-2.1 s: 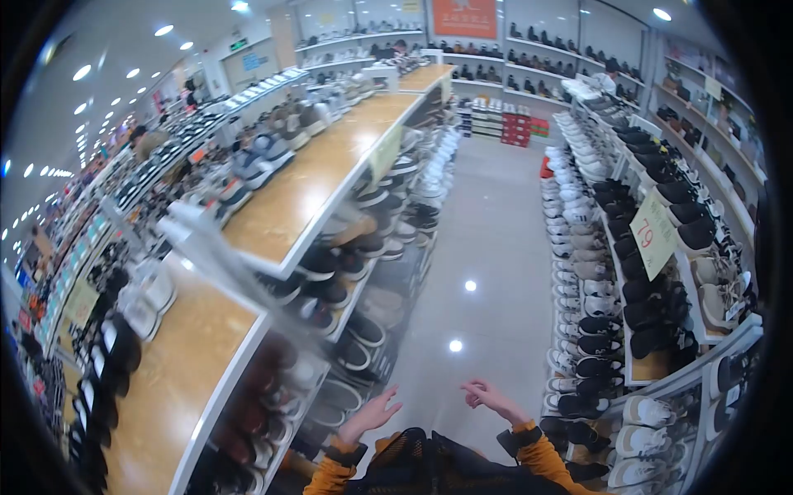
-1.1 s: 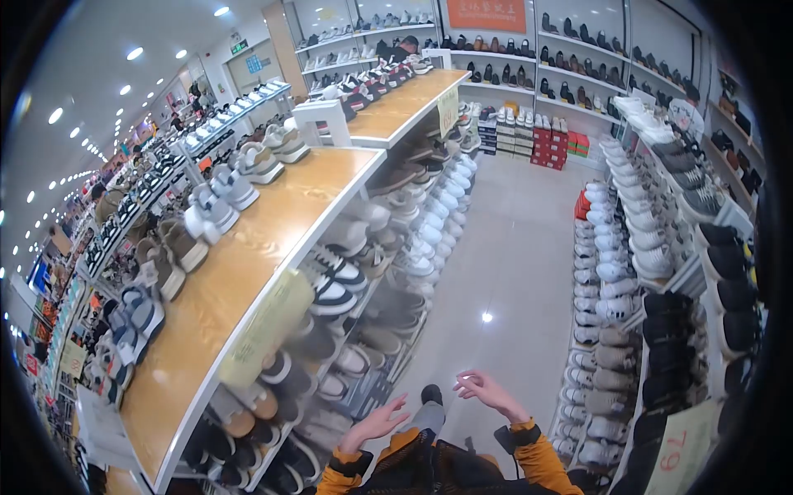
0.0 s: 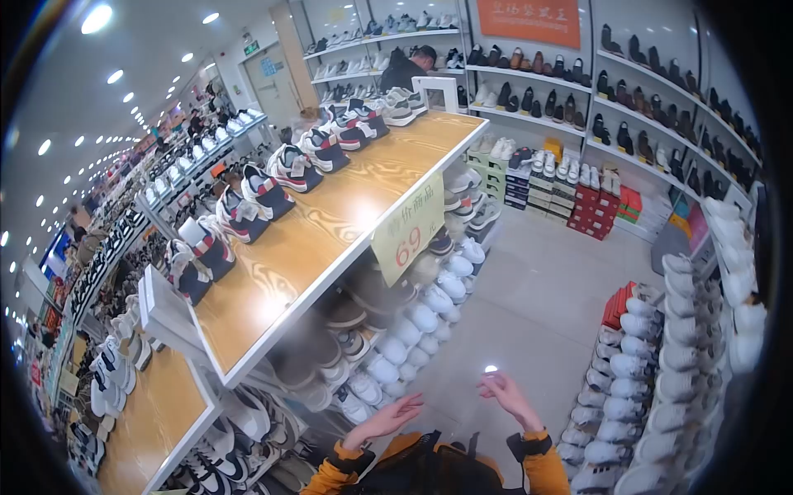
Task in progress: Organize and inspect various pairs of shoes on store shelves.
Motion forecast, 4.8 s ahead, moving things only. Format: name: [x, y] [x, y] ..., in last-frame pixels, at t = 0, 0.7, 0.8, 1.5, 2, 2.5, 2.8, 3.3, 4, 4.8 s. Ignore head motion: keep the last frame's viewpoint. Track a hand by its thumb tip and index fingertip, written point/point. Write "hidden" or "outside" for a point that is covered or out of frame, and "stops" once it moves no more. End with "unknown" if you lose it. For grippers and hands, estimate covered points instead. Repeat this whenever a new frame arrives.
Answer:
white sneaker: hidden hidden hidden hidden [469, 183] [480, 174] [521, 206] [538, 218] [490, 139] [463, 122]
white sneaker: hidden hidden hidden hidden [476, 181] [486, 172] [523, 198] [524, 193] [481, 123] [476, 104]
left hand: [417, 412]/[422, 392] [477, 221]/[478, 221] [477, 209]/[479, 210] [465, 185]/[468, 193] [462, 186]/[459, 190] [495, 182]/[485, 195] [541, 221]/[526, 233] [571, 239]/[549, 251] [522, 161]/[502, 167] [484, 137]/[471, 149]
right hand: [485, 381]/[483, 377] [514, 234]/[511, 239] [507, 220]/[504, 226] [482, 176]/[479, 183] [475, 177]/[471, 180] [505, 179]/[498, 177] [551, 206]/[540, 202] [564, 204]/[547, 199] [516, 131]/[504, 134] [501, 124]/[499, 110]

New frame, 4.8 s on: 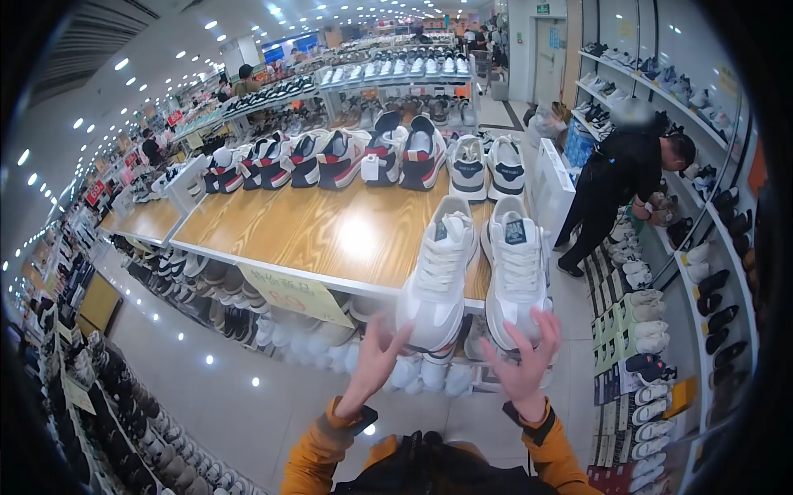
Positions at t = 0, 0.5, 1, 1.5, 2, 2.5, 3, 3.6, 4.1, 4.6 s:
white sneaker: [440, 275] [443, 267] [461, 251] [463, 247] [473, 244] [471, 251] stops
white sneaker: [514, 272] [514, 252] [515, 248] [519, 254] [526, 253] stops
beige striped sneaker: [401, 321] [401, 321] [401, 321] [401, 321] [401, 321] [401, 321] [401, 321] [418, 338] [372, 401] [334, 378]
left hand: [410, 328]/[403, 316] [443, 338]/[417, 289] [465, 317]/[441, 267] [473, 312]/[446, 264] [486, 313]/[459, 267] [430, 371]/[418, 343] [398, 343]/[401, 335] [405, 358]/[399, 351] [347, 436]/[348, 421] [297, 428]/[305, 401]
right hand: [489, 347]/[509, 329] [495, 302]/[499, 289] [493, 301]/[506, 279] [496, 311]/[513, 287] [507, 313]/[526, 286] [501, 374]/[518, 358] [437, 385]/[439, 375] [430, 361]/[437, 349] [388, 424]/[395, 411] [350, 422]/[365, 393]

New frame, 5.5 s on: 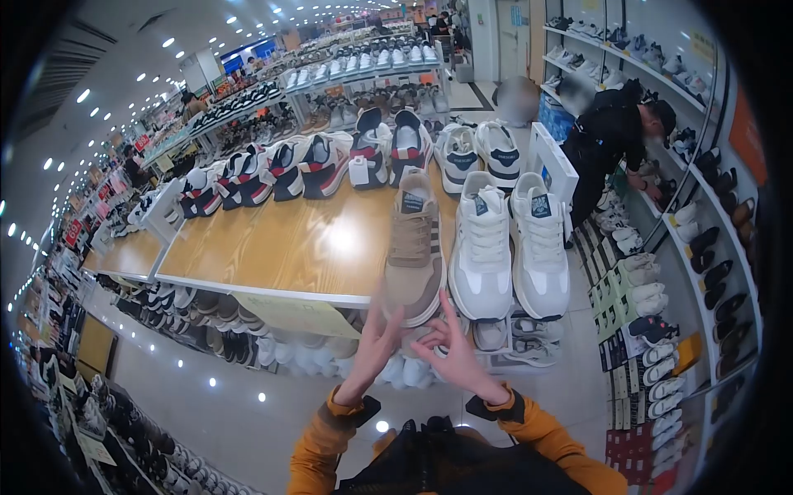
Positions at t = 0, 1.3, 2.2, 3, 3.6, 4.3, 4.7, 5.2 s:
beige striped sneaker: hidden [381, 328] [362, 420] [305, 296] [350, 247] [359, 239] stops
beige striped sneaker: hidden hidden hidden hidden hidden hidden [306, 316] [331, 324]
left hand: [397, 310]/[379, 282] [385, 330]/[381, 329] [330, 463]/[336, 455] [284, 360]/[271, 332] [337, 301]/[320, 274] [312, 349]/[323, 334] [280, 330]/[298, 333] [295, 321]/[312, 327]
right hand: [415, 348]/[444, 293] [407, 333]/[407, 324] [379, 438]/[374, 428] [326, 390]/[331, 334] [350, 355]/[376, 298] [343, 372]/[337, 350] [303, 317]/[314, 307] [332, 319]/[348, 319]

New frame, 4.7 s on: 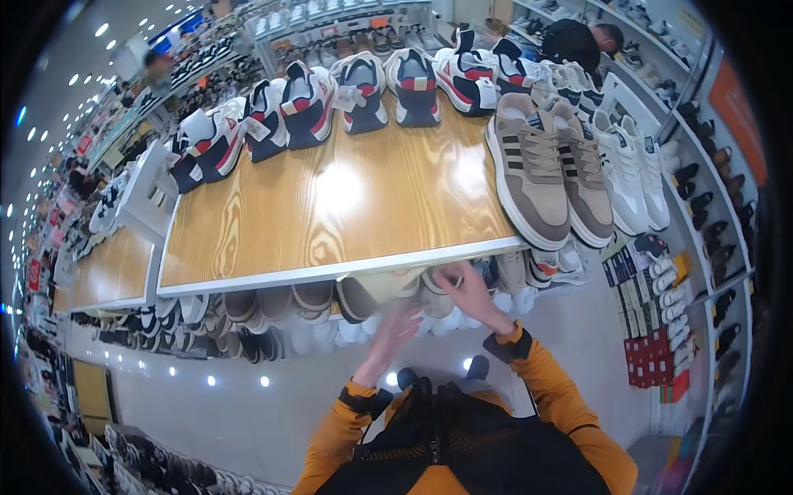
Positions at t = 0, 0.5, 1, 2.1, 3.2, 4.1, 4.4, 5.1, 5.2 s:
beige striped sneaker: hidden [394, 282] [405, 298] [437, 410] [389, 231] [395, 189] stops
beige striped sneaker: [440, 277] [438, 280] [462, 291] [522, 388] [469, 216] [463, 180] stops
left hand: [398, 307]/[409, 303] [401, 290]/[414, 291] [410, 307]/[402, 295] [443, 468]/[427, 445] [385, 337]/[349, 289] [404, 285]/[365, 243] [411, 288]/[365, 243] [420, 331]/[391, 298] [427, 367]/[414, 345]
right hand: [440, 279]/[444, 263] [448, 274]/[454, 270] [468, 297]/[472, 288] [542, 431]/[551, 400] [486, 298]/[466, 292] [494, 255]/[463, 275] [494, 254]/[464, 273] [472, 345]/[468, 357] [482, 368]/[479, 378]

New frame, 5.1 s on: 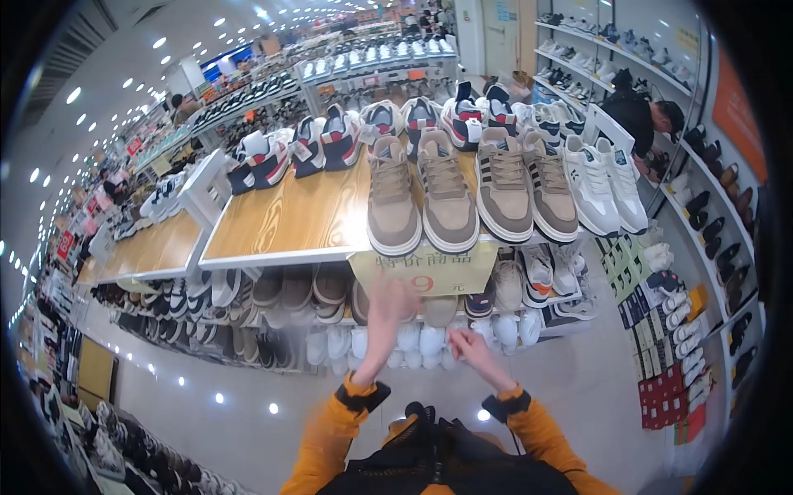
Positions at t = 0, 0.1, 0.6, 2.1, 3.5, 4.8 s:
dark brown sneaker: [331, 282] [331, 282] [331, 282] [321, 289] [296, 399] [243, 317]
dark brown sneaker: hidden hidden hidden [360, 293] [340, 375] [287, 230]
left hand: [403, 297]/[385, 275] [411, 343]/[404, 327] [396, 399]/[400, 392] [330, 290]/[332, 290] [330, 445]/[320, 428] [238, 375]/[247, 355]
right hand: [453, 330]/[451, 345] [465, 359]/[463, 371] [467, 404]/[465, 410] [378, 302]/[370, 306] [389, 414]/[389, 390] [304, 270]/[292, 284]

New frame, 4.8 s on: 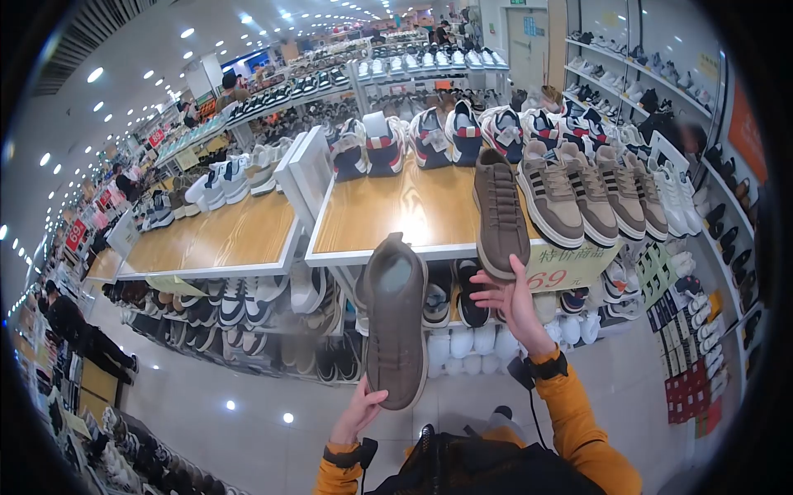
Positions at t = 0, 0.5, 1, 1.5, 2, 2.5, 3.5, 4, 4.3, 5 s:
dark brown sneaker: [395, 322] [421, 270] [447, 215] [455, 204] stops
dark brown sneaker: [501, 215] [507, 203] [509, 197] stops
dark brown sneaker: [375, 293] [375, 293] [375, 293] [375, 293] [375, 293] [375, 293] [369, 295] [380, 308] [370, 360] [340, 326]
dark brown sneaker: [412, 291] [412, 291] [412, 291] [412, 291] [412, 291] [412, 291] [453, 323] [469, 363] [443, 365] [404, 265]
left hand: [384, 395]/[384, 368] [416, 346]/[410, 324] [450, 255]/[425, 249] [470, 259]/[429, 231] [466, 258]/[428, 231] [355, 346]/[359, 336] [381, 313]/[379, 292] [380, 335]/[372, 323] [372, 411]/[362, 396] [345, 401]/[341, 375]
right hand: [520, 258]/[480, 277] [522, 251]/[489, 270] [528, 256]/[504, 278] [525, 256]/[504, 281] [524, 256]/[493, 282] [414, 310]/[410, 316] [460, 361]/[468, 356] [501, 402]/[501, 387] [498, 401]/[484, 382] [426, 334]/[426, 313]

